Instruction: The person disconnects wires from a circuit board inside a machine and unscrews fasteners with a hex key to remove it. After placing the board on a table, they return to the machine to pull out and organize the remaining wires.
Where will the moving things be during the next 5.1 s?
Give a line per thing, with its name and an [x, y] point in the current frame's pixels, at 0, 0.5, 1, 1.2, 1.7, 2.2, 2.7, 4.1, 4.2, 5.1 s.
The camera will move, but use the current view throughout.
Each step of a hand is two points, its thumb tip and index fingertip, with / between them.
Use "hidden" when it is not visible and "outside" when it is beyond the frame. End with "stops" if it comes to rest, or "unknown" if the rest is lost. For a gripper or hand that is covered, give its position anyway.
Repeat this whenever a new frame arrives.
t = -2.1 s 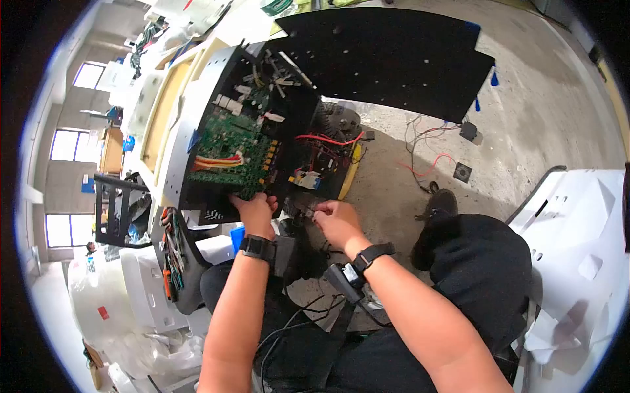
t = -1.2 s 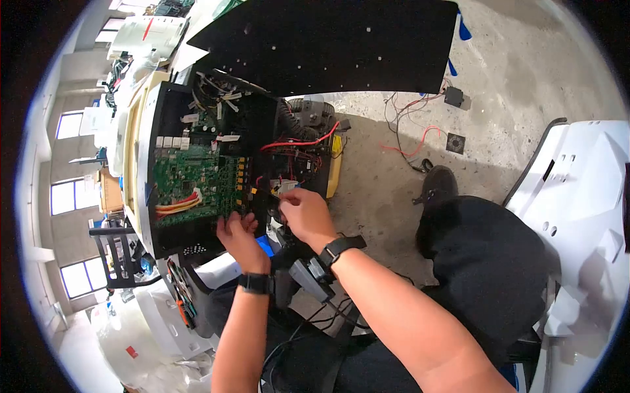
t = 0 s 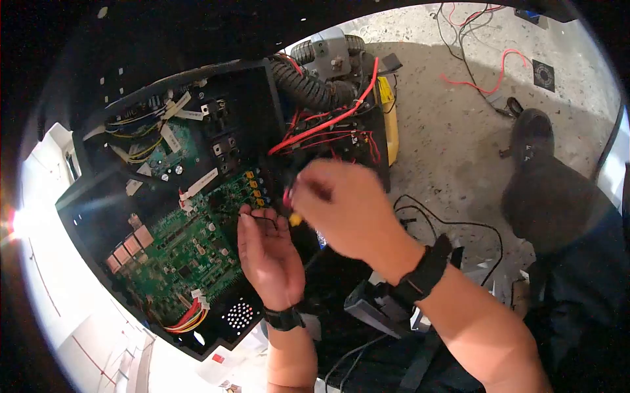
black hex key: [261, 217] [242, 197] [237, 199] [226, 199] [218, 202] [222, 196] [220, 202] [207, 204] [212, 200] [229, 204]
left hand: [243, 220]/[249, 204] [237, 207]/[252, 192] [226, 203]/[241, 187] [222, 206]/[233, 193] [215, 211]/[223, 195] [222, 204]/[232, 187] [215, 210]/[223, 195] [215, 204]/[227, 187] [217, 205]/[229, 185] [225, 207]/[226, 187]
right hand: [301, 195]/[303, 193] [257, 198]/[270, 197] [252, 201]/[259, 199] [250, 202]/[257, 204] [248, 217]/[254, 212] [246, 211]/[253, 204] [223, 196]/[254, 210] [216, 221]/[229, 202] [232, 205]/[244, 198] [238, 185]/[244, 219]

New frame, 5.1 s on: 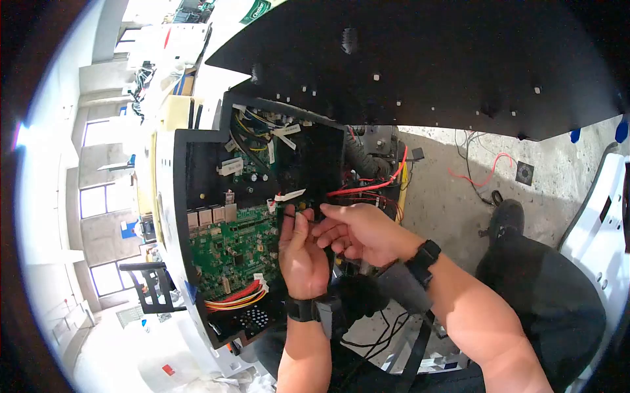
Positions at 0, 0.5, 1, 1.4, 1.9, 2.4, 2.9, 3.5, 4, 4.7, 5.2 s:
black hex key: [297, 218] [305, 213] [307, 214] [304, 214] [308, 214] [301, 212] [317, 218] [314, 205] [326, 226] [320, 308] [320, 310]
left hand: [298, 218]/[296, 205] [302, 216]/[309, 210] [294, 216]/[304, 209] [300, 218]/[306, 206] [302, 217]/[305, 207] [295, 213]/[302, 203] [302, 219]/[320, 211] [301, 208]/[320, 199] [320, 233]/[328, 224] [328, 312]/[326, 308] [328, 319]/[327, 314]
right hand: [323, 205]/[317, 230] [328, 224]/[328, 219] [318, 201]/[315, 226] [329, 223]/[328, 219] [317, 201]/[324, 219] [317, 220]/[328, 213] [337, 215]/[335, 215] [330, 212]/[334, 209] [341, 202]/[346, 200] [287, 217]/[293, 209] [289, 214]/[294, 208]

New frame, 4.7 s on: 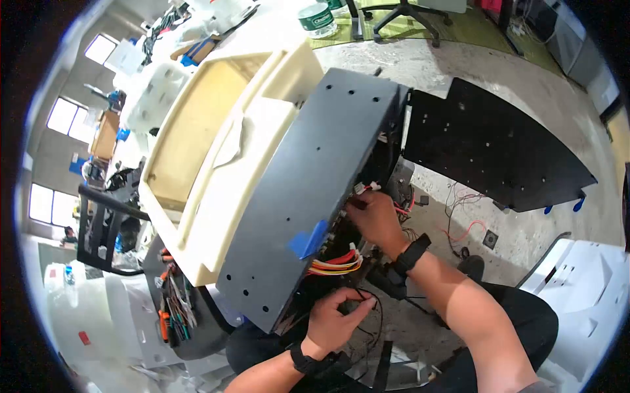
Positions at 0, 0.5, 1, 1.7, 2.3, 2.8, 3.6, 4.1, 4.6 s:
black hex key: [358, 300] [364, 300] [380, 317] [262, 368] [339, 353] [407, 327] [420, 314] [413, 311] [418, 300]
left hand: [369, 303]/[363, 301] [375, 308]/[369, 305] [382, 318]/[380, 308] [270, 381]/[268, 378] [292, 367]/[289, 363] [400, 327]/[393, 306] [341, 262]/[304, 250] [341, 266]/[310, 255] [352, 270]/[329, 256]
right hand: [348, 207]/[350, 203] [347, 206]/[349, 203] [373, 221]/[372, 218] [288, 334]/[300, 327] [297, 334]/[302, 329] [414, 334]/[406, 335] [430, 313]/[419, 320] [421, 312]/[411, 319] [428, 299]/[418, 305]

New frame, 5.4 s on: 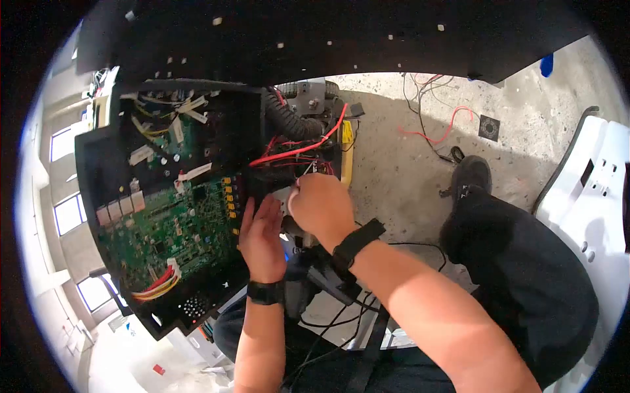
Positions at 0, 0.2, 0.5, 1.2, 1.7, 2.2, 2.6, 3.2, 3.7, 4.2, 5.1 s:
bundle of black wires with yellow connectors: [276, 183] [276, 179] [266, 183] [259, 174] [262, 173] [261, 171] [258, 171] [256, 171] [258, 174] [259, 174] [267, 167]
left hand: [262, 217]/[254, 198] [238, 216]/[244, 203] [249, 201]/[256, 191] [254, 198]/[257, 184] [254, 199]/[257, 185] [254, 199]/[258, 184] [253, 198]/[257, 185] [255, 192]/[258, 181] [260, 195]/[262, 183] [266, 203]/[262, 181] [265, 204]/[263, 178]
right hand: [298, 189]/[304, 193] [291, 191]/[298, 197] [274, 203]/[281, 208] [272, 188]/[279, 193] [272, 188]/[279, 193] [276, 183]/[280, 187] [277, 172]/[283, 176] [273, 181]/[278, 184] [274, 179]/[276, 192] [274, 178]/[281, 186] [269, 181]/[271, 194]

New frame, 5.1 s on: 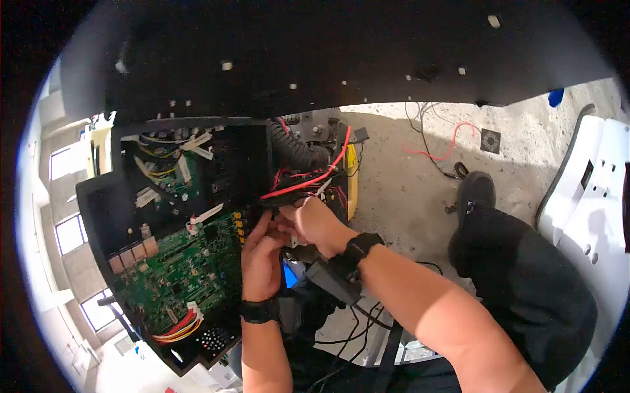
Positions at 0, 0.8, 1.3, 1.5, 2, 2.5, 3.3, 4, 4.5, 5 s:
left hand: [279, 239]/[273, 211] [273, 235]/[270, 213] [265, 230]/[262, 214] [265, 230]/[265, 214] [255, 230]/[261, 212] [267, 219]/[268, 212] [266, 210]/[267, 212] stops
right hand: [280, 214]/[283, 227] [299, 226]/[295, 217] [289, 219]/[286, 211] [289, 225]/[285, 218] [278, 206]/[276, 226] [292, 223]/[294, 219] [280, 212]/[287, 220] [292, 222]/[295, 218] [280, 210]/[305, 219] [277, 219]/[291, 209]

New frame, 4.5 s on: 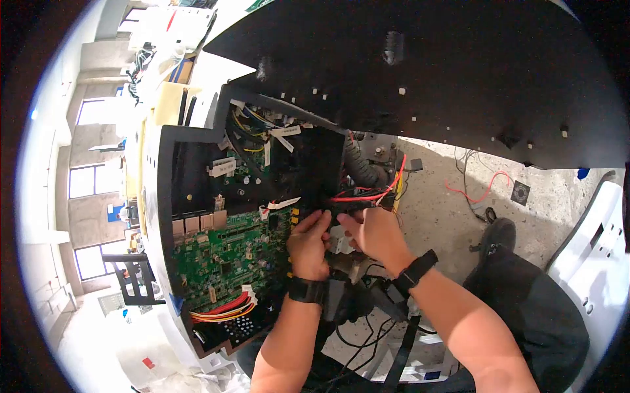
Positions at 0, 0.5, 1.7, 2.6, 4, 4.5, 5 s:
left hand: [328, 213]/[322, 213] [328, 213]/[322, 213] [328, 215]/[321, 216] [327, 215]/[323, 216] [329, 215]/[323, 216] [328, 220]/[324, 218] [332, 234]/[331, 230]
right hand: [341, 215]/[358, 229] [338, 223]/[350, 218] [346, 222]/[350, 224] [352, 233]/[343, 225] [341, 230]/[351, 225] [339, 230]/[347, 223] [340, 239]/[348, 231]

